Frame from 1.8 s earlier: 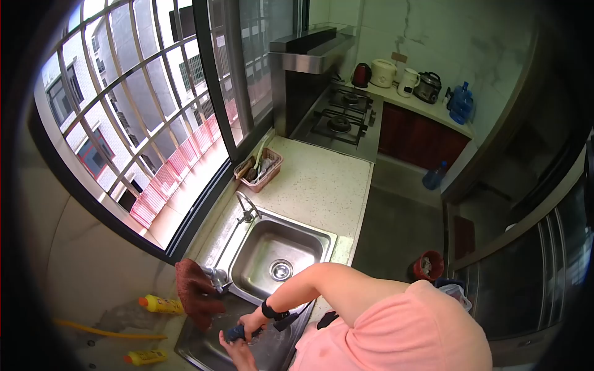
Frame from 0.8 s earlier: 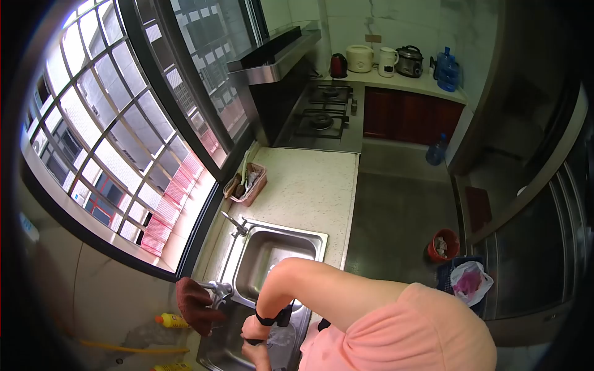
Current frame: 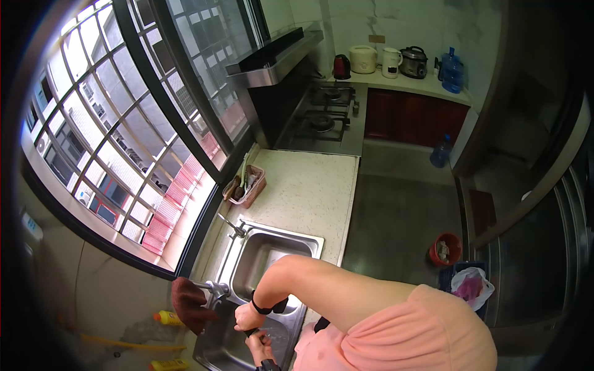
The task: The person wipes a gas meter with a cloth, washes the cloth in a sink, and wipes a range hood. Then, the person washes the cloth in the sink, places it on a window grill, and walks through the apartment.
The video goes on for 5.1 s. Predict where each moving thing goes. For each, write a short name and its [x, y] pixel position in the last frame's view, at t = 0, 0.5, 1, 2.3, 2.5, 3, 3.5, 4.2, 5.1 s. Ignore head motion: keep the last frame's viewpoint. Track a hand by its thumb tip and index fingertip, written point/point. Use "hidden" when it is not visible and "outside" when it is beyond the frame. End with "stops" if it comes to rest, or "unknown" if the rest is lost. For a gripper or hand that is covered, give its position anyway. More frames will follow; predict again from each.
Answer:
dark patterned cloth: [252, 333] [252, 328] [238, 305] [222, 265] [228, 278] [210, 264] [231, 255] [198, 238] [130, 226]
left hand: [264, 333]/[257, 331] [255, 328]/[258, 329] [222, 338]/[231, 337] [183, 290]/[183, 279] [176, 291]/[178, 286] [167, 247]/[173, 241] [186, 235]/[180, 227] [132, 251]/[124, 245] [195, 363]/[191, 363]
right hand: [251, 326]/[246, 324] [259, 319]/[239, 320] [224, 281]/[233, 283] [228, 234]/[228, 230] [236, 241]/[242, 228] [193, 214]/[198, 229] [176, 214]/[185, 237] [143, 212]/[145, 215] [97, 203]/[99, 207]

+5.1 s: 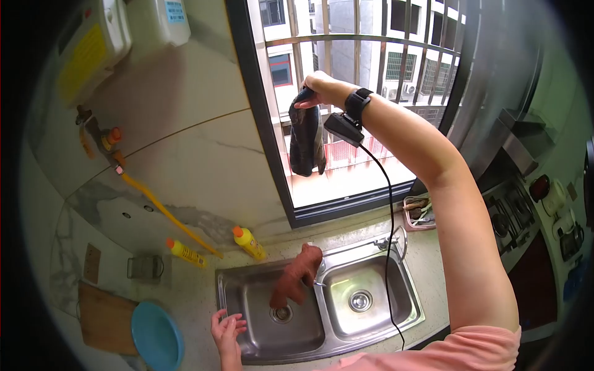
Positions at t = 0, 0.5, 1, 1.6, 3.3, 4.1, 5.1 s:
dark patterned cloth: [305, 134] [295, 128] [295, 128] [295, 128] [295, 128] [295, 128] hidden
dark-framed sliding window pane: [483, 97] [483, 97] [483, 97] [462, 126] [350, 193] [398, 108] [398, 108]
left hand: [233, 319]/[226, 311] [232, 309]/[225, 304] [247, 306]/[243, 300] [262, 326]/[260, 321] [276, 360]/[274, 355] [352, 368]/[350, 355] [485, 364]/[488, 355]
right hand: [303, 84]/[299, 88] [285, 96]/[282, 93] [360, 135]/[357, 137] [434, 127]/[446, 137] [282, 161]/[286, 153] [402, 356]/[398, 360] outside

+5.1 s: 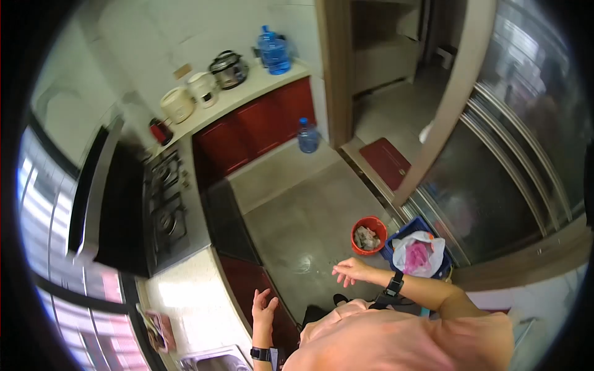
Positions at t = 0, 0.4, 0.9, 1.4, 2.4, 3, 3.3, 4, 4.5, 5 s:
pale hand towel: [426, 133] [426, 133] [426, 133] [426, 133] [444, 123] [450, 121] [449, 123] [447, 129] hidden hidden
left hand: [276, 300]/[268, 291] [270, 230]/[267, 225] [294, 139]/[291, 142] [359, 91]/[358, 99] [442, 115]/[451, 120] [453, 115]/[453, 116] [459, 106]/[455, 112] [440, 97]/[439, 99] [435, 81]/[434, 83] [427, 74]/[424, 76]
right hand: [334, 268]/[334, 276] [345, 210]/[342, 220] [361, 153]/[361, 156] [407, 117]/[414, 129] [447, 104]/[442, 104] [459, 104]/[461, 106] [459, 117]/[458, 118] [448, 112]/[447, 118] [458, 96]/[459, 101] [458, 115]/[458, 118]

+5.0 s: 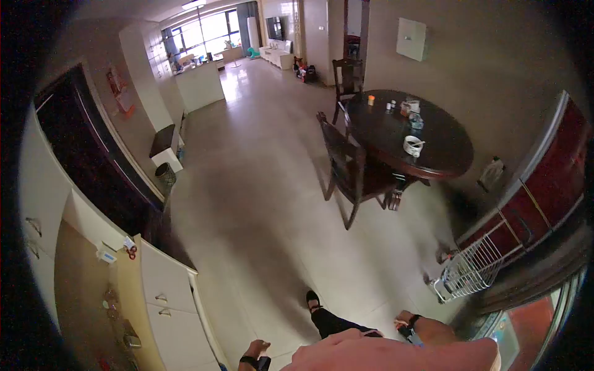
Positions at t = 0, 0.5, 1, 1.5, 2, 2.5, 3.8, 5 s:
left hand: [271, 345]/[267, 346] [233, 298]/[232, 302] [202, 241]/[200, 244] [209, 185]/[210, 188] [224, 147]/[226, 149] [233, 122]/[234, 123] [240, 92]/[240, 94] [246, 77]/[245, 79]
right hand: [395, 326]/[397, 324] [323, 242]/[326, 245] [291, 213]/[294, 216] [288, 184]/[290, 185] [281, 130]/[281, 132] [282, 121]/[283, 125] [278, 84]/[278, 85] [279, 71]/[278, 72]

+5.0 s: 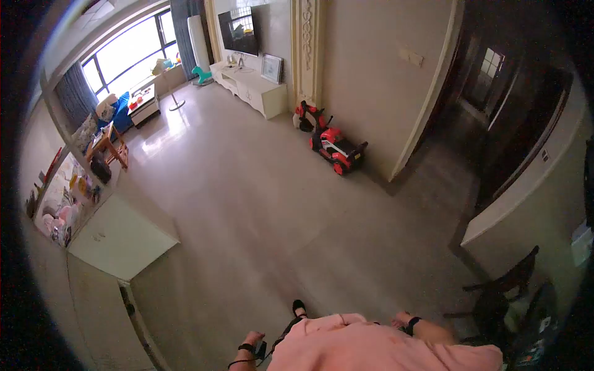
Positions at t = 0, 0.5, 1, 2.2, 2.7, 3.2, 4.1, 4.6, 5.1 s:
left hand: [266, 334]/[263, 336] [261, 301]/[258, 300] [306, 254]/[301, 255] [430, 218]/[429, 217] [445, 274]/[445, 272] [452, 305]/[452, 302] [469, 361]/[469, 359] outside unknown
right hand: [389, 317]/[389, 321] [378, 294]/[376, 299] [406, 271]/[404, 275] [395, 292]/[392, 295] [387, 335]/[383, 336] [382, 366]/[379, 364] outside unknown

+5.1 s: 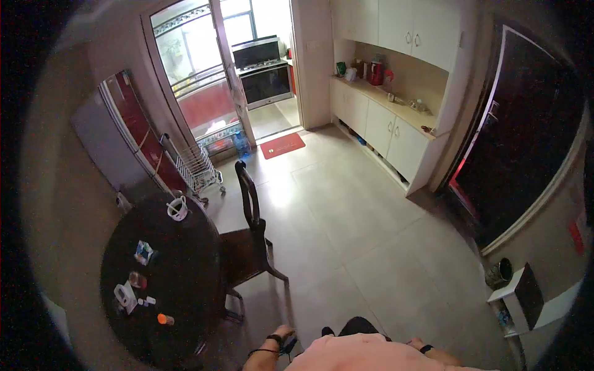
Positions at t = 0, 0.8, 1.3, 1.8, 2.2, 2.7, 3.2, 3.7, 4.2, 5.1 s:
left hand: [296, 331]/[292, 334] [314, 208]/[310, 213] [288, 170]/[285, 170] [264, 154]/[260, 157] [257, 147]/[254, 149] [255, 118]/[256, 118] [257, 106]/[257, 107] [257, 101]/[257, 103] [249, 98]/[249, 100] [245, 96]/[246, 98]
right hand: [405, 344]/[406, 343] [376, 210]/[375, 205] [365, 195]/[366, 197] [335, 141]/[337, 143] [309, 111]/[310, 113] [310, 110]/[311, 112] [304, 100]/[303, 102] [286, 87]/[285, 88] [284, 83]/[285, 85] [264, 79]/[265, 80]

